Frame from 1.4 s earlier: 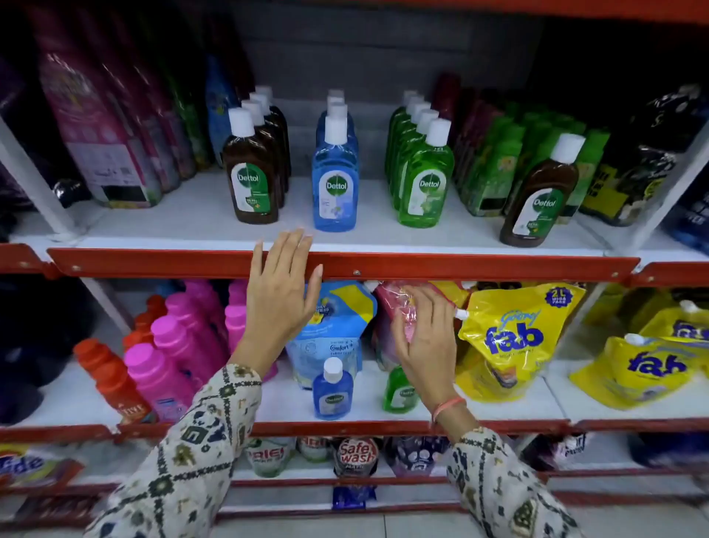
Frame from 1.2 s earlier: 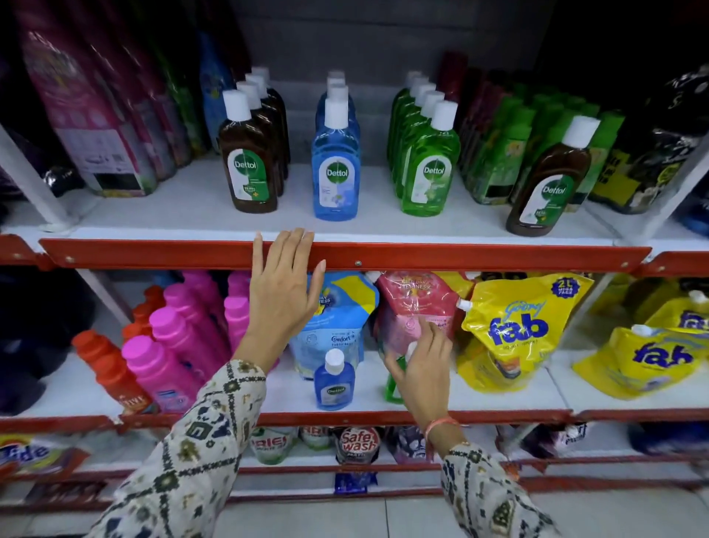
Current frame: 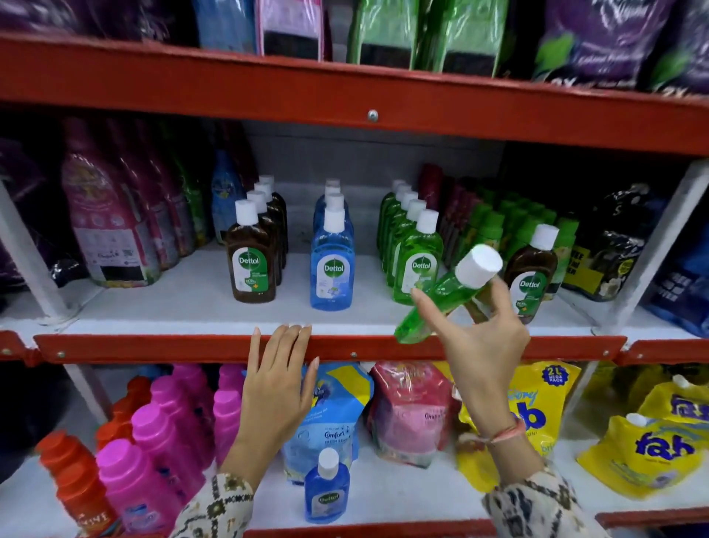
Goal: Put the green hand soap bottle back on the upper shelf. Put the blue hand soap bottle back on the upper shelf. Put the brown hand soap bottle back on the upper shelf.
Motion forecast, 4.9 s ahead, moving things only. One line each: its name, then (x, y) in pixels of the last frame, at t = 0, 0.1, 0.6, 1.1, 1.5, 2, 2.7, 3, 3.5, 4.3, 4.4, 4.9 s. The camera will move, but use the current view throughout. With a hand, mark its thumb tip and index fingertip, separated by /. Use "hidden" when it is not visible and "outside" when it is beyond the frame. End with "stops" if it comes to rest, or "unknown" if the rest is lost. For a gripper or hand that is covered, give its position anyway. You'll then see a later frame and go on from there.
green Dettol bottle: (443, 297) (446, 286) (445, 241) (384, 179) stops
blue Dettol bottle: (327, 489) (327, 489) (327, 489) (327, 489) (327, 489) (364, 347) (315, 282) (319, 253) (279, 181) stops
brown Dettol bottle: (530, 278) (530, 278) (530, 278) (530, 278) (530, 278) (530, 278) (530, 278) (530, 278) (530, 278) (511, 186) (521, 189) (457, 179)
left hand: (313, 358)/(305, 328) (314, 370)/(307, 338) (324, 319)/(316, 286) (314, 197)/(303, 163) (316, 132)/(303, 99) (322, 237)/(312, 212) (287, 357)/(284, 332) (292, 333)/(290, 304) (272, 279)/(267, 239) (244, 267)/(237, 232) (252, 267)/(246, 233) (283, 266)/(267, 226)
right hand: (420, 289)/(466, 271) (421, 273)/(469, 255) (420, 215)/(469, 201) (416, 130)/(464, 99) (340, 258)/(386, 244) (341, 355)/(381, 333) (325, 280)/(377, 249) (323, 248)/(369, 223) (330, 192)/(363, 171) (476, 202)/(539, 207) (485, 204)/(546, 211) (416, 200)/(475, 187)

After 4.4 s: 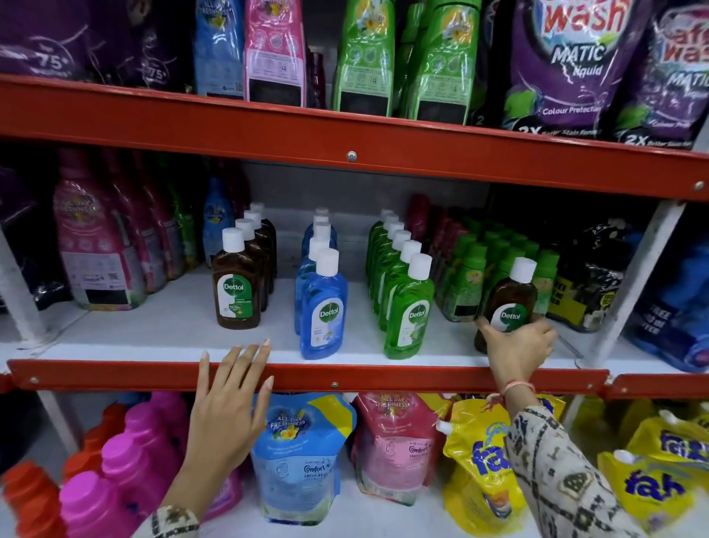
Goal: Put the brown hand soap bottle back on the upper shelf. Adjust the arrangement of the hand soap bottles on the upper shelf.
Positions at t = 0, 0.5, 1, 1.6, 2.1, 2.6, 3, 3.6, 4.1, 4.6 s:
green Dettol bottle: (409, 312) (409, 312) (409, 312) (409, 312) (409, 312) (409, 312) (409, 312) (409, 312) (403, 314) (429, 306)
blue Dettol bottle: (322, 310) (322, 310) (322, 310) (322, 310) (322, 310) (322, 310) (305, 322) (321, 306) stops
brown Dettol bottle: (508, 307) (471, 307) (377, 315) (267, 299) (233, 296) (221, 306) stops
left hand: (268, 381)/(263, 345) (298, 380)/(284, 339) (320, 388)/(308, 349) (232, 337)/(245, 305) (180, 298)/(226, 299) (198, 311)/(248, 308) (273, 312)/(305, 321) (289, 295)/(306, 293) (373, 306)/(376, 316) (398, 290)/(399, 303)
right hand: (479, 318)/(533, 326) (425, 321)/(472, 309) (345, 330)/(391, 316) (294, 295)/(296, 326) (269, 289)/(287, 342) (365, 294)/(345, 311) (342, 310)/(335, 349) (365, 297)/(350, 325) (433, 301)/(411, 313) (461, 300)/(433, 315)

